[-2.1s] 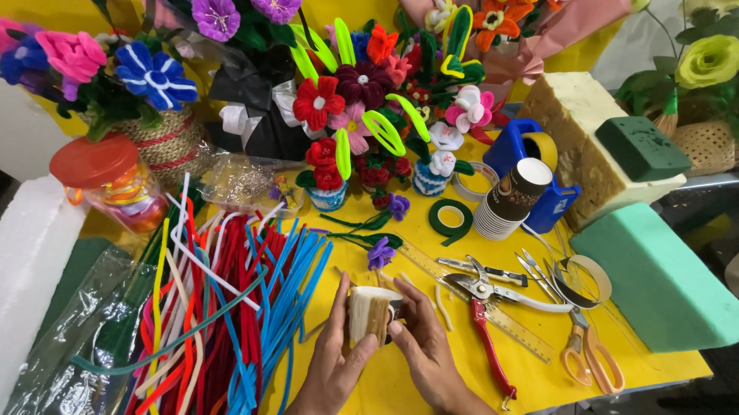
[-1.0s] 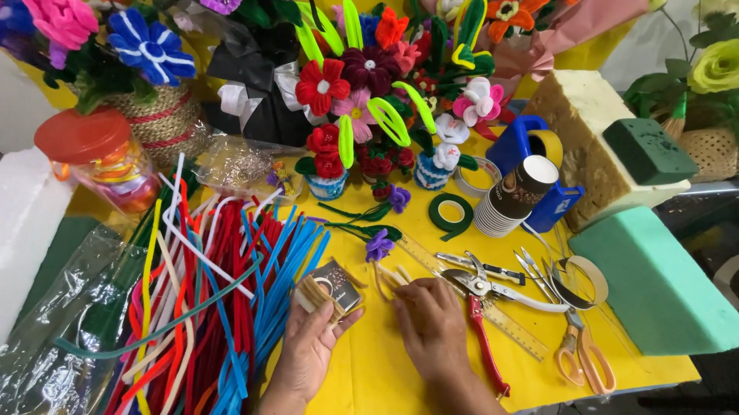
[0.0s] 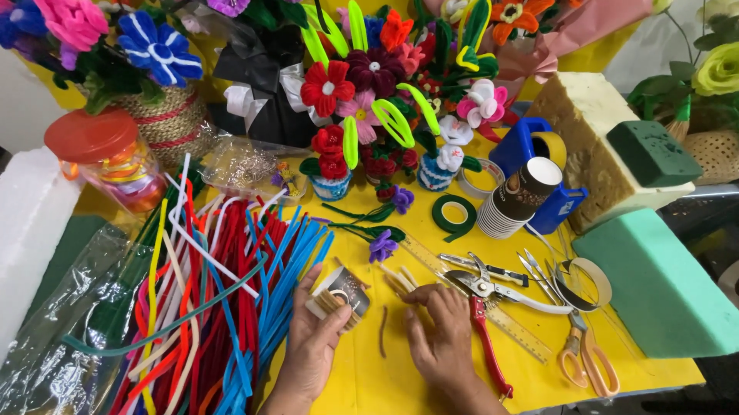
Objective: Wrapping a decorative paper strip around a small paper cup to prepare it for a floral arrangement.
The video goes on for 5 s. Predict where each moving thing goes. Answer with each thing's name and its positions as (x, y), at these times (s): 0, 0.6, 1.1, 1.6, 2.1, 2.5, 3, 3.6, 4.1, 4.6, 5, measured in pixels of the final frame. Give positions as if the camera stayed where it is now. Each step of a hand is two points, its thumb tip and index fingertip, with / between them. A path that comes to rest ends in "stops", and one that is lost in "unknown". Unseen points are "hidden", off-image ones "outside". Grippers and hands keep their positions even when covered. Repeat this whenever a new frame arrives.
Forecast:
small dark paper cup with beige strips: (339, 299) (354, 320) (376, 355) (379, 355) (351, 326) (361, 324) (358, 331) (368, 341) (373, 340) (366, 343) (360, 343)
short cream pipe cleaner piece: (408, 277) (408, 277) (408, 277) (415, 278) (421, 283) (355, 333) (347, 343) (361, 334) (371, 326) (368, 332) (365, 330)
left hand: (344, 307)/(320, 264) (341, 305)/(338, 271) (377, 345)/(379, 308) (391, 393)/(380, 361) (357, 344)/(343, 340) (363, 364)/(352, 327) (361, 350)/(350, 310) (364, 332)/(353, 275) (373, 327)/(364, 278) (371, 326)/(363, 272) (368, 319)/(361, 273)
right hand: (412, 314)/(405, 306) (405, 307)/(403, 300) (418, 296)/(422, 294) (423, 293)/(420, 275) (419, 298)/(423, 284) (372, 339)/(374, 338) (363, 351)/(370, 349) (389, 344)/(377, 321) (375, 345)/(370, 306) (387, 338)/(365, 310) (385, 351)/(373, 341)

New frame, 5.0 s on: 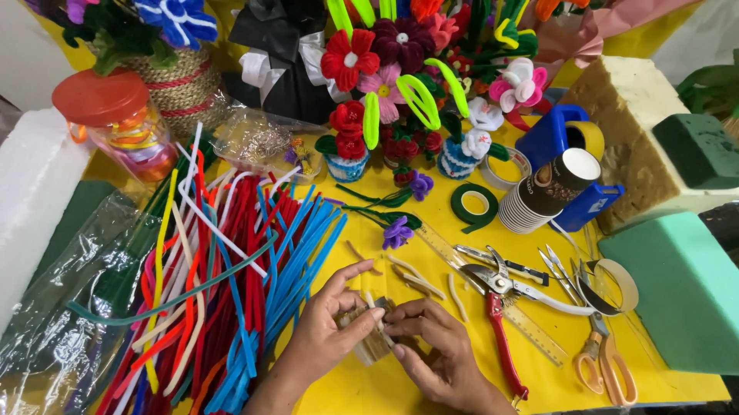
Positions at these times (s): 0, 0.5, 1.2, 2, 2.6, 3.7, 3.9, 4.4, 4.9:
small dark paper cup with beige strips: (369, 332) (378, 335) (383, 347) (390, 353) (392, 353) (386, 328) stops
short cream pipe cleaner piece: (376, 319) (379, 332) (395, 347) (402, 346) (400, 343) (390, 332) (385, 328) (383, 325) (379, 322)
left hand: (378, 307)/(374, 258) (388, 331)/(378, 264) (405, 366)/(395, 273) (407, 373)/(405, 281) (400, 345)/(391, 274) (373, 316)/(350, 261) (374, 319)/(356, 263) (374, 317)/(351, 260) (384, 325)/(362, 267)
right hand: (396, 343)/(384, 331) (406, 335)/(392, 323) (392, 324)/(399, 329) (399, 319)/(405, 333) (398, 333)/(403, 335) (408, 346)/(404, 327) (405, 346)/(392, 329) (401, 345)/(389, 328) (406, 341)/(395, 323)

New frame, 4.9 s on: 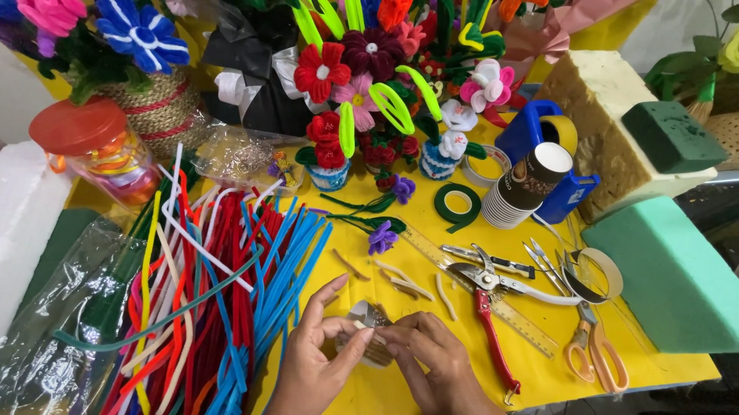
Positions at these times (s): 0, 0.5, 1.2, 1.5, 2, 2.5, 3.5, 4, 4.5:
small dark paper cup with beige strips: (368, 332) (370, 327) (369, 321) (372, 321) (375, 328) (369, 317) (371, 319) (381, 319) (387, 308)
short cream pipe cleaner piece: (365, 329) (373, 332) (373, 329) (377, 329) (378, 333) (380, 330) (384, 334) (383, 332) (381, 321)
left hand: (370, 331)/(347, 275) (361, 323)/(333, 271) (362, 327)/(330, 274) (360, 325)/(333, 275) (359, 327)/(333, 275) (368, 333)/(334, 286) (376, 340)/(342, 296) (366, 328)/(337, 280) (359, 319)/(355, 297)
right hand: (391, 346)/(379, 329) (403, 337)/(398, 331) (398, 339)/(396, 346) (399, 329)/(398, 343) (403, 334)/(402, 340) (403, 322)/(399, 330) (400, 328)/(399, 328) (403, 333)/(406, 341) (405, 326)/(406, 334)

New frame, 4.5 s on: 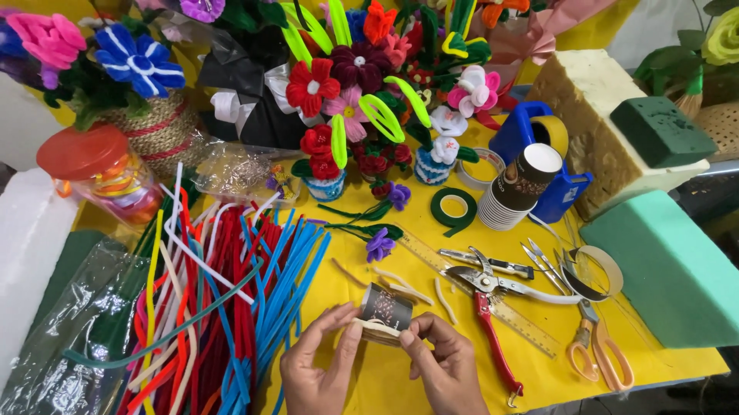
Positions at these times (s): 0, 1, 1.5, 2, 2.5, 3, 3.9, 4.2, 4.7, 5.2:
small dark paper cup with beige strips: (385, 315) (386, 313) (387, 311) (383, 319) (382, 316) (382, 316) (383, 309) (367, 312) (377, 326) (380, 329)
short cream pipe cleaner piece: (379, 327) (379, 328) (383, 329) (383, 336) (385, 336) (385, 339) (382, 328) (373, 331) (382, 349) hidden
left hand: (356, 327)/(352, 306) (357, 323)/(357, 317) (368, 326)/(365, 319) (366, 335)/(367, 340) (370, 339)/(369, 336) (368, 340)/(369, 338) (383, 345)/(336, 288) (388, 340)/(366, 297) (390, 352)/(357, 286) (402, 363)/(352, 290)
right hand: (404, 332)/(405, 340) (403, 334)/(404, 338) (403, 331)/(404, 337) (405, 333)/(405, 340) (404, 332)/(406, 334) (403, 334)/(405, 340) (411, 330)/(412, 335) (395, 339)/(394, 342) (396, 350)/(395, 340) (396, 347)/(403, 346)

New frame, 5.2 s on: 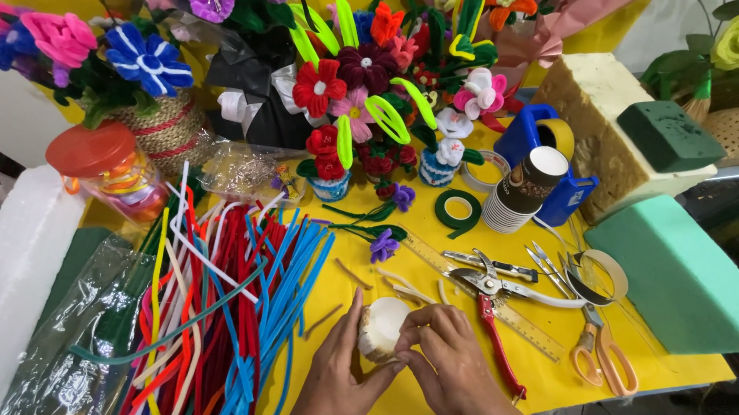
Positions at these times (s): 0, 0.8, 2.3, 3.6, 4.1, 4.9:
small dark paper cup with beige strips: (385, 329) (384, 326) (372, 314) (352, 317) (361, 326) (341, 332)
short cream pipe cleaner piece: hidden hidden (367, 339) (350, 328) (377, 337) (351, 350)
short cream pipe cleaner piece: (415, 294) (415, 294) (415, 294) (407, 294) (384, 323) (360, 338)
left hand: (406, 363)/(357, 290) (394, 356)/(357, 293) (379, 343)/(343, 287) (370, 345)/(344, 296) (400, 356)/(352, 317) (362, 355)/(335, 356)
right hand: (401, 347)/(407, 346) (384, 351)/(404, 345) (409, 328)/(411, 319) (418, 301)/(420, 292) (398, 330)/(399, 326) (380, 340)/(383, 336)

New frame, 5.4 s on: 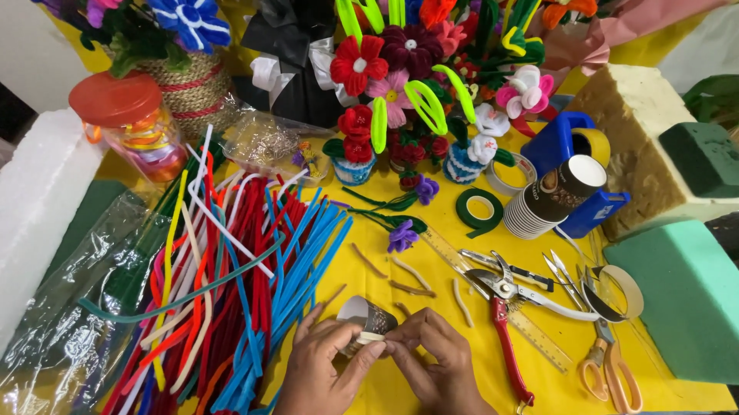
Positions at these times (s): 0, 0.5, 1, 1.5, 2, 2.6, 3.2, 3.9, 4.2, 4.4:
short cream pipe cleaner piece: (365, 342) (375, 344) (374, 343) (374, 345) (370, 345) (368, 345) (359, 341) (375, 328) stops
left hand: (380, 340)/(359, 352) (369, 329)/(366, 339) (373, 325)/(379, 329) (372, 327)/(375, 338) (371, 325)/(361, 346) (372, 328)/(374, 338) (368, 339)/(358, 327) (383, 337)/(380, 303) (392, 336)/(384, 299) (391, 337)/(385, 302)
right hand: (386, 342)/(389, 341) (394, 350)/(389, 334) (404, 342)/(384, 335) (399, 349)/(383, 340) (390, 345)/(388, 342) (387, 344)/(390, 340) (387, 345)/(393, 343) (394, 318)/(385, 309) (386, 321)/(382, 317) (385, 320)/(388, 322)

